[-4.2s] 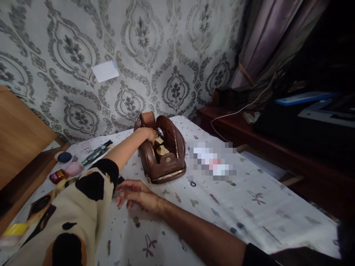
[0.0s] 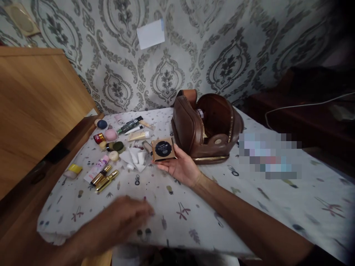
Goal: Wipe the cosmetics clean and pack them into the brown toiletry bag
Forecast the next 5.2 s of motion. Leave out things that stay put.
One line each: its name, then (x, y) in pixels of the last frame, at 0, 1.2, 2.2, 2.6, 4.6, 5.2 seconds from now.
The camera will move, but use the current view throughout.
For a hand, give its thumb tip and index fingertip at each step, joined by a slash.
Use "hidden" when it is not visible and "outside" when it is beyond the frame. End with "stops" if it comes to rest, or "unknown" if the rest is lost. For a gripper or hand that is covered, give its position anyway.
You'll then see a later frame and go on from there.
gold and black square compact: (164, 149) (162, 149) (159, 154) (159, 162) (160, 153) (161, 152)
white wet wipe: (135, 158) (150, 146) (147, 145) (156, 152) (144, 142) (148, 146)
left hand: (147, 213)/(152, 207) (148, 148)/(144, 154) (145, 146)/(146, 143) (155, 158)/(159, 148) (148, 145)/(149, 137) (153, 150)/(154, 143)
right hand: (171, 143)/(156, 149) (168, 145)/(156, 149) (160, 160)/(157, 154) (155, 170)/(156, 167) (161, 157)/(162, 153) (164, 150)/(160, 148)

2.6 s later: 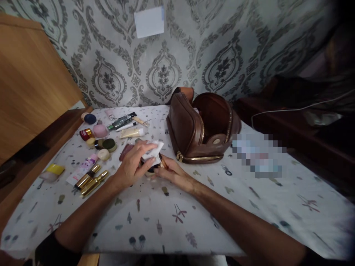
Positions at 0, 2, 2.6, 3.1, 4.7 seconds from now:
gold and black square compact: (156, 162) (157, 152) (159, 151) (154, 162) (159, 147)
white wet wipe: (153, 151) (140, 140) (144, 144) (148, 149) hidden
left hand: (152, 158)/(157, 147) (144, 143)/(145, 134) (150, 148)/(150, 141) (149, 153)/(153, 142) unknown
right hand: (152, 170)/(152, 167) (159, 156)/(160, 152) (163, 149)/(157, 146) (155, 160)/(156, 156) (167, 152)/(167, 148)

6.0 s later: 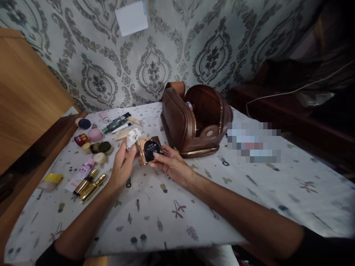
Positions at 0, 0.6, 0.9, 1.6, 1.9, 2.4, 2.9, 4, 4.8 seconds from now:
gold and black square compact: (150, 150) (155, 145) (149, 146) (158, 145) (158, 146) (157, 139) (152, 148) (157, 142) hidden
white wet wipe: (133, 138) (140, 146) (130, 140) (144, 149) (147, 151) (163, 162) (134, 153) stops
left hand: (135, 144)/(137, 135) (142, 153)/(143, 138) (132, 146)/(131, 132) (145, 157)/(147, 149) (145, 161)/(151, 150) (159, 177)/(172, 170) (137, 150)/(139, 145) (151, 149)/(147, 121) (211, 108)/(204, 105)
right hand: (153, 153)/(157, 150) (160, 140)/(154, 144) (154, 152)/(156, 154) (160, 141)/(152, 148) (163, 139)/(150, 144) (161, 140)/(150, 149) (157, 145)/(152, 150) (170, 132)/(153, 148) (165, 137)/(155, 151)

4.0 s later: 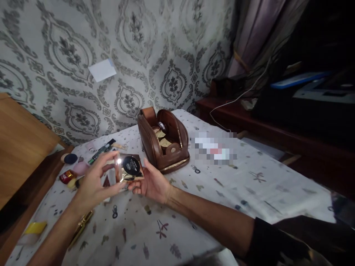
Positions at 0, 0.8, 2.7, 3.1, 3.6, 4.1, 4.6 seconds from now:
white wet wipe: (113, 180) (113, 180) (113, 180) (113, 180) (75, 180) (107, 181) (107, 182)
left hand: (123, 176)/(118, 152) (172, 129)/(167, 127) outside/(166, 254) (122, 200)/(129, 186) (79, 180)/(79, 170) (107, 185)/(112, 175) (105, 183)/(110, 174)
right hand: (142, 155)/(128, 173) (141, 159)/(133, 175) (140, 163)/(131, 172) (138, 165)/(129, 172) (135, 168)/(129, 174) (115, 195)/(119, 194) (129, 182)/(124, 172)

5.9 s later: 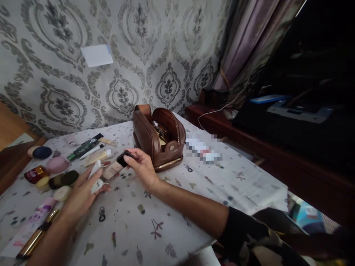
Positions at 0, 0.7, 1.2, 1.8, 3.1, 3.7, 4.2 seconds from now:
white wet wipe: (96, 177) (112, 176) (101, 175) (106, 176) (99, 174) (107, 174) (112, 178)
foundation bottle with black cap: (116, 166) (121, 167) (105, 208) (115, 177) (112, 173) (112, 184) (118, 167)
left hand: (105, 167)/(108, 163) (115, 175)/(114, 165) (100, 170)/(103, 164) (112, 171)/(117, 166) (110, 172)/(111, 162) (107, 174)/(108, 161) (121, 182)/(118, 164)
right hand: (123, 157)/(125, 152) (123, 161)/(127, 155) (104, 188)/(102, 180) (118, 164)/(121, 161) (114, 171)/(115, 168) (108, 181)/(114, 176) (118, 162)/(122, 166)

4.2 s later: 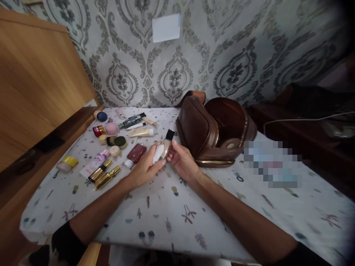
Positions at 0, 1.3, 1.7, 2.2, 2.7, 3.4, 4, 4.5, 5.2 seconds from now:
white wet wipe: (158, 154) (159, 156) (150, 151) (143, 152) (148, 155) (145, 140) (182, 172) (164, 153) (154, 147)
foundation bottle with black cap: (166, 146) (166, 151) (164, 162) (163, 163) (166, 160) (168, 159) (169, 153) (171, 161) (173, 158)
left hand: (165, 160)/(163, 143) (164, 161)/(162, 144) (159, 150)/(159, 146) (151, 139)/(148, 145) (159, 148)/(155, 148) (141, 137)/(148, 135) (176, 179)/(187, 175) (160, 155)/(160, 151) (155, 147)/(155, 144)
right hand: (171, 141)/(168, 147) (166, 157)/(166, 150) (162, 161)/(162, 158) (163, 161)/(158, 157) (167, 157)/(165, 149) (169, 152)/(165, 156) (173, 148)/(171, 156) (169, 152)/(168, 152) (170, 155)/(167, 156)

